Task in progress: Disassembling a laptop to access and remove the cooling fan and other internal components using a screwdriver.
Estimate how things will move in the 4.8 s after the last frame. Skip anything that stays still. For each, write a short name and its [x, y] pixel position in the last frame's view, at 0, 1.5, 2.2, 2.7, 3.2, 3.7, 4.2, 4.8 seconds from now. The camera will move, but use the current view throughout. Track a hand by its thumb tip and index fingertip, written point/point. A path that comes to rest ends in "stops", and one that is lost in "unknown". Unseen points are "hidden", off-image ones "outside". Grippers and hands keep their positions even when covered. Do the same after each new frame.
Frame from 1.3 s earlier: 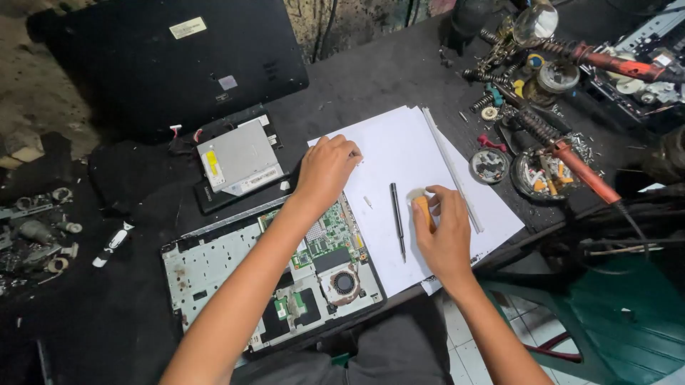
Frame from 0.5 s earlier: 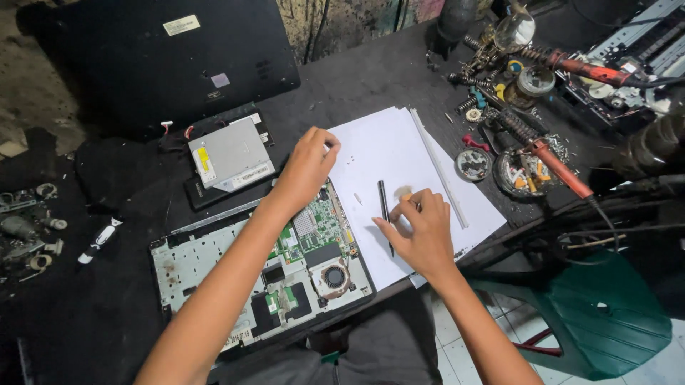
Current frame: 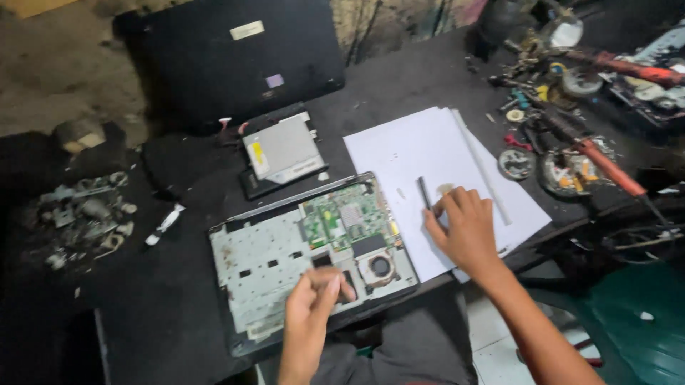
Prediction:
black precision screwdriver: [426, 198] [469, 322] [455, 305] [458, 284] [420, 271] [406, 277] [400, 275] [404, 282]
left hand: [335, 277]/[345, 290] [394, 314]/[377, 310] [388, 305]/[373, 301] [388, 301]/[370, 258] [370, 283]/[364, 253] [370, 282]/[362, 252] [368, 280]/[362, 251] [364, 276]/[361, 252]
right hand: [428, 212]/[441, 213] [474, 287]/[448, 321] [428, 309]/[500, 323] [441, 287]/[509, 291] [416, 280]/[443, 269] [398, 282]/[419, 280] [413, 284]/[410, 276] [396, 290]/[415, 289]

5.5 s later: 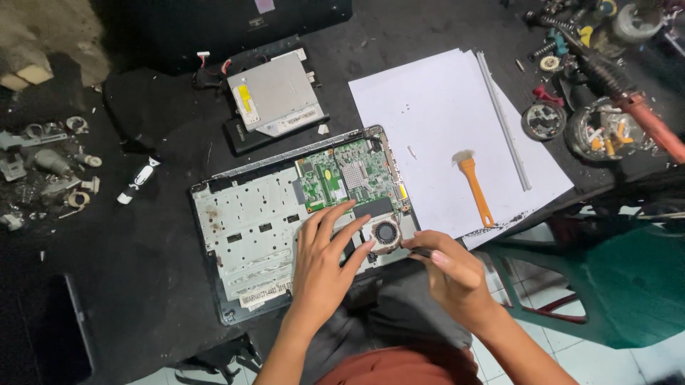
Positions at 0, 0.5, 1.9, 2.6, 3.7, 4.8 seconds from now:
black precision screwdriver: [422, 251] [467, 176] [381, 202] [374, 235] [397, 253] [383, 271]
left hand: [370, 243]/[369, 217] [371, 244]/[368, 218] [345, 245]/[342, 231] [341, 243]/[341, 232] [365, 244]/[359, 219] [367, 243]/[358, 218]
right hand: [430, 254]/[437, 257] [447, 194]/[505, 166] [368, 210]/[409, 170] [363, 236]/[405, 235] [396, 261]/[423, 250] [369, 269]/[385, 277]

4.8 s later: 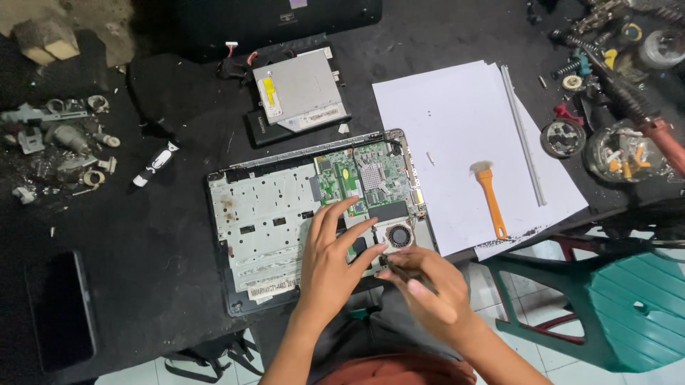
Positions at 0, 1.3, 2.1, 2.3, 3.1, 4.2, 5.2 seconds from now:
black precision screwdriver: [402, 274] [400, 267] [505, 165] [504, 163] [502, 164] [501, 165] [489, 161]
black laptop speaker assembly with red wire: hidden hidden hidden hidden [240, 54] [253, 57] [213, 51]
left hand: [383, 245]/[375, 220] [383, 244]/[376, 222] [236, 75]/[224, 59] [247, 88]/[251, 58] [225, 80]/[216, 63] [236, 34]/[212, 39] outside
right hand: [386, 271]/[408, 279] [414, 265]/[414, 272] [504, 169]/[538, 136] [503, 168]/[529, 134] [501, 168]/[518, 135] [499, 170]/[516, 137] [484, 175]/[502, 142]

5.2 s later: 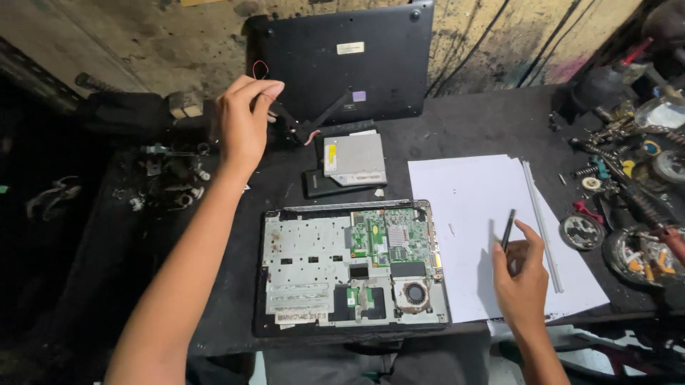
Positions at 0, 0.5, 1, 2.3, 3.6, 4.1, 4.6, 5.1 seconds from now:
black precision screwdriver: [505, 237] [469, 248] stops
black laptop speaker assembly with red wire: [298, 126] [306, 182] [371, 326] [315, 333] [303, 316] [269, 318] [279, 308] [265, 288]
left hand: [272, 90]/[282, 86] [248, 131]/[265, 122] [315, 245]/[340, 235] [262, 285]/[256, 263] [263, 334]/[257, 314] [270, 326]/[262, 303] [262, 298]/[269, 297] [264, 324]/[269, 313]
right hand: [498, 248]/[516, 222] [477, 249]/[484, 238] [366, 314]/[401, 238] [323, 326]/[313, 320] [360, 306]/[345, 294] [417, 272]/[418, 236] [454, 318]/[445, 287] [322, 348]/[320, 315]

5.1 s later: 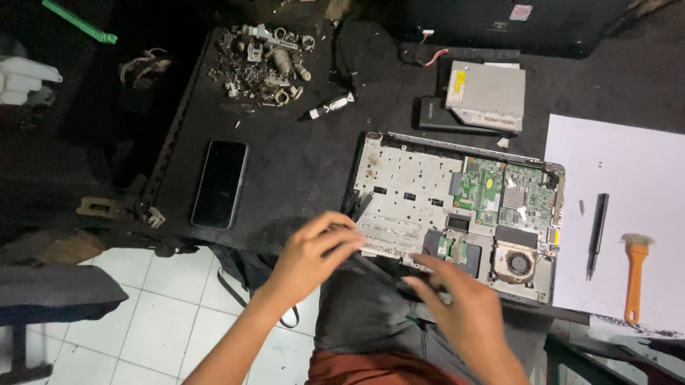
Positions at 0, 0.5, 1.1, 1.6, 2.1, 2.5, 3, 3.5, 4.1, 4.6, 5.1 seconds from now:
black laptop speaker assembly with red wire: [362, 212] [354, 258] [352, 249] [353, 248] [446, 279] [571, 355] [571, 328] [574, 343] [557, 325] [589, 317] [566, 267]
left hand: [356, 248]/[363, 238] [349, 223]/[357, 206] [342, 224]/[350, 201] [343, 225]/[348, 201] [372, 236]/[382, 214] outside/[575, 374] [542, 343]/[548, 334] [551, 334]/[545, 324] [548, 323]/[539, 327] [564, 302]/[554, 308] [540, 278]/[543, 273]
right hand: [407, 287]/[413, 256] [359, 294]/[375, 275] [393, 270]/[396, 260] [396, 271]/[397, 257] [550, 287]/[533, 264] [607, 312]/[582, 282] [590, 322]/[592, 295] [585, 350]/[569, 324] [580, 344]/[575, 325] [580, 314]/[589, 311] [556, 262]/[562, 260]

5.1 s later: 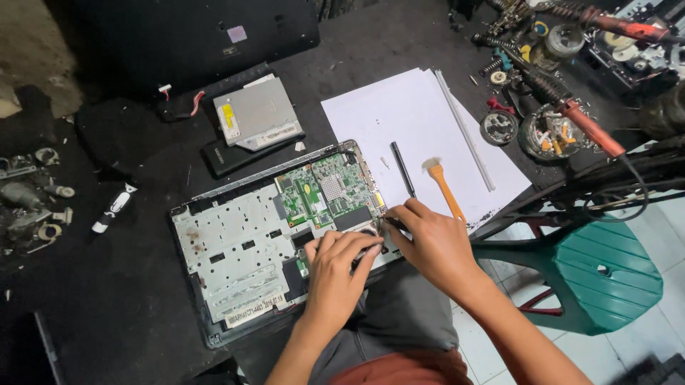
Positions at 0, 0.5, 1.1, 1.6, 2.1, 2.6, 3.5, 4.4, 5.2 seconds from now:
black laptop speaker assembly with red wire: [394, 226] [389, 229] [389, 229] [388, 229] [387, 227] [389, 220] [387, 221] [391, 240] [396, 239]
left hand: [379, 251]/[381, 242] [376, 250]/[378, 241] [374, 250]/[378, 241] [374, 249]/[378, 242] [373, 249]/[377, 240] [362, 244]/[372, 229] [367, 245]/[371, 229] [379, 257]/[375, 229] [373, 259]/[375, 228]
right hand: [388, 224]/[392, 219] [386, 223]/[391, 221] [386, 223]/[386, 219] [388, 224]/[386, 216] [385, 220]/[387, 213] [387, 222]/[385, 213] [386, 223]/[388, 213] [396, 219]/[404, 214] [400, 218]/[409, 215]

